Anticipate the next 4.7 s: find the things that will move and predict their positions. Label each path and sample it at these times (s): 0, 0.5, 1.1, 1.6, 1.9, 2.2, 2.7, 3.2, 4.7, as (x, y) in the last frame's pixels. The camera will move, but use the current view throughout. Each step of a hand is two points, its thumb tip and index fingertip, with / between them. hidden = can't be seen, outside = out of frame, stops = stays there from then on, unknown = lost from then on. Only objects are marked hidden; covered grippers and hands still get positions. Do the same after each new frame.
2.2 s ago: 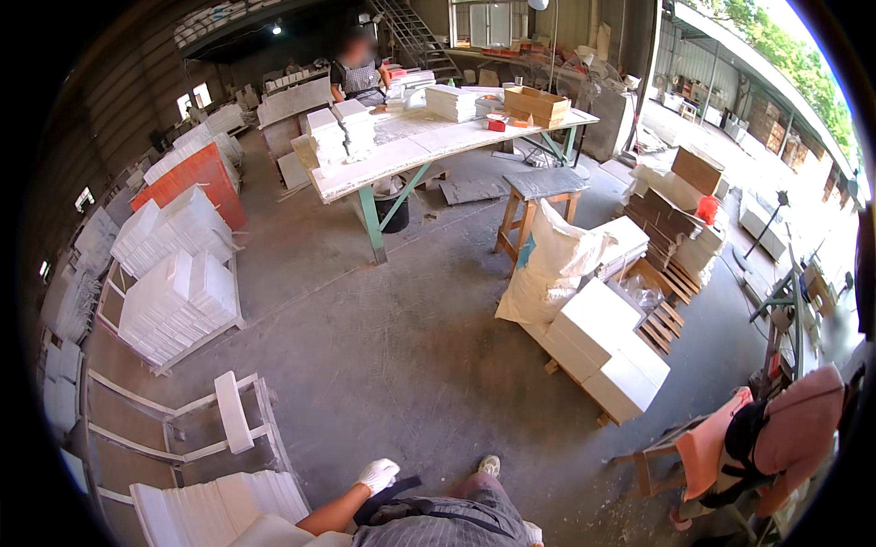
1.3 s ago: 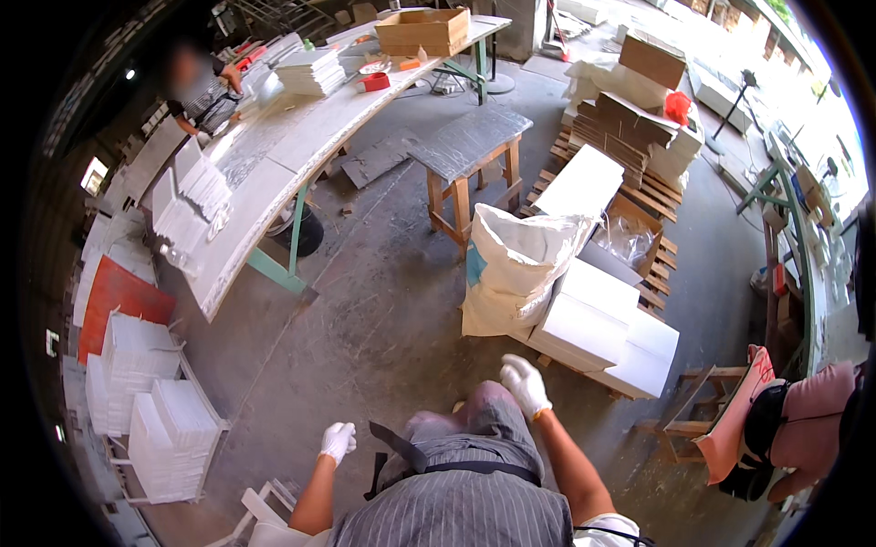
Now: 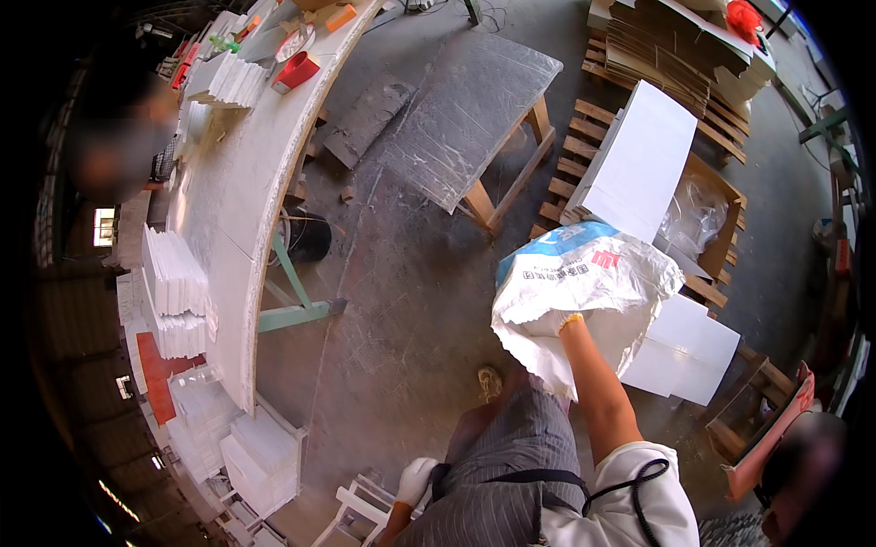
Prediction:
clear plastic bag: hidden (587, 348) (563, 395) (558, 382) (586, 386) (605, 402) (635, 377) (579, 348) (368, 369)
left hand: (432, 464)/(435, 464) (478, 383)/(474, 373) (534, 417)/(534, 413) (515, 397)/(522, 396) (528, 407)/(531, 400) (531, 411)/(538, 407) (593, 456)/(604, 404) (553, 415)/(538, 352) (331, 360)/(318, 331)
right hand: (558, 278)/(552, 277) (592, 372)/(585, 370) (557, 407)/(543, 408) (584, 370)/(554, 368) (544, 410)/(533, 394) (564, 388)/(546, 404) (549, 377)/(537, 337) (555, 372)/(518, 333) (398, 360)/(390, 361)

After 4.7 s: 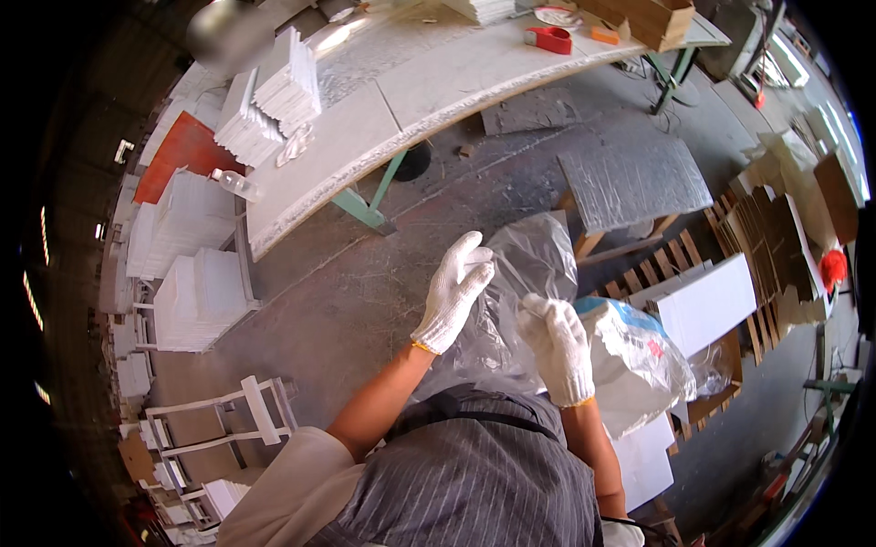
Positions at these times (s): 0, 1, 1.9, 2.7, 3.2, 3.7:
clear plastic bag: (513, 301) (383, 190) (452, 106) (458, 93) (484, 62) (484, 57)
left hand: (490, 270)/(474, 238) (351, 123)/(351, 125) (448, 105)/(449, 113) (442, 82)/(443, 90) outside outside
right hand: (555, 310)/(539, 307) (481, 128)/(477, 147) (468, 70)/(464, 83) (481, 71)/(484, 80) (507, 50)/(503, 63) (506, 53)/(504, 64)

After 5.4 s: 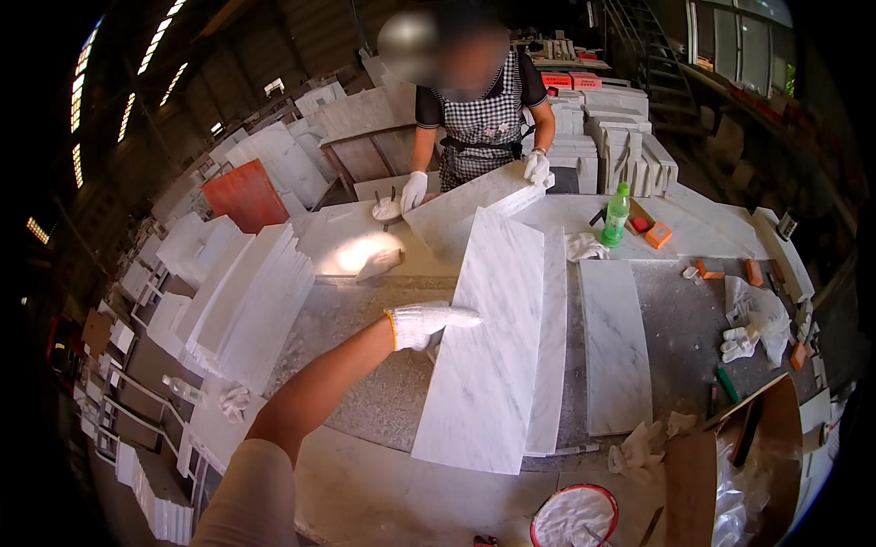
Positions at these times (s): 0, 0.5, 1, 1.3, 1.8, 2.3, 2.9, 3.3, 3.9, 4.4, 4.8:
clear plastic bag: hidden outside outside outside outside (357, 517) (364, 513) (373, 510) (362, 512) (380, 529) (367, 524)
white marble tile: (486, 339) (398, 428) (350, 478) (361, 489) (376, 481) stops
left hand: (487, 319)/(485, 322) (361, 418)/(379, 413) (334, 488)/(340, 478) (351, 502)/(355, 492) (377, 514)/(387, 515) (337, 525)/(344, 517) (326, 510)/(326, 500) (395, 516)/(404, 500) (396, 516)/(415, 503) (396, 518)/(409, 502) (395, 519)/(407, 501)
right hand: (426, 524)/(417, 525) outside outside outside outside (452, 505)/(446, 506) (457, 504)/(466, 490) (462, 525)/(480, 513) outside/(345, 528) outside outside

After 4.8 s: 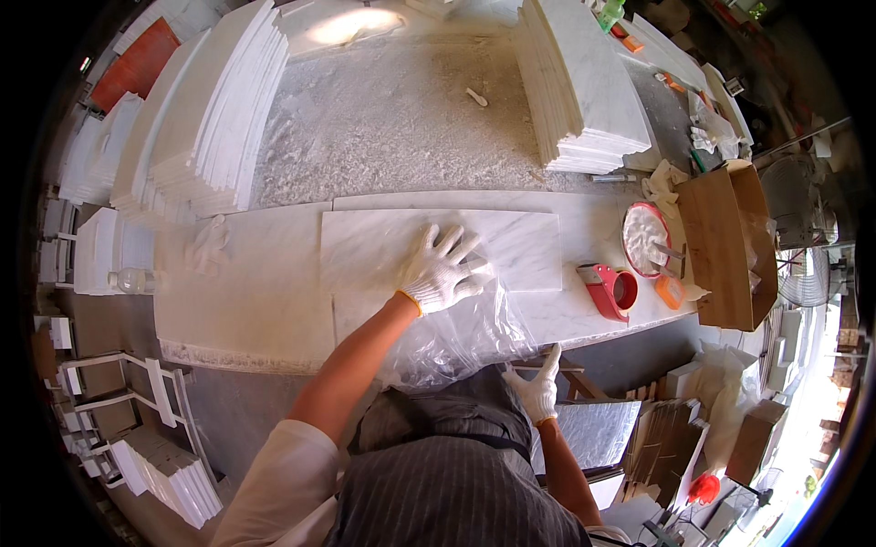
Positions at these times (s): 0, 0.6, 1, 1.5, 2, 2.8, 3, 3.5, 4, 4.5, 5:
clear plastic bag: (445, 317) (450, 310) (431, 300) (431, 303) (419, 319) (420, 311) (431, 309) (440, 300) (453, 297) stops
red tape dispenser: (609, 290) (609, 290) (609, 290) (609, 290) (609, 290) (609, 290) (609, 290) (609, 290) (608, 288) (627, 300) (627, 300)
left hand: (480, 289)/(482, 264) (511, 285)/(517, 266) (524, 278)/(533, 263) (362, 340)/(348, 316) (357, 378)/(343, 380) (335, 379)/(337, 383) (294, 365)/(289, 364) (494, 289)/(498, 267) (498, 282)/(500, 262) (499, 281)/(505, 259) (538, 279)/(551, 260)
right hand: (507, 377)/(559, 346) (537, 372)/(554, 354) (514, 331)/(524, 314) (511, 276)/(520, 250) (515, 272)/(523, 246) (515, 277)/(526, 252) (518, 287)/(533, 263) (531, 296)/(548, 275) (605, 311)/(617, 304) (556, 359)/(572, 352) (542, 356)/(531, 361)

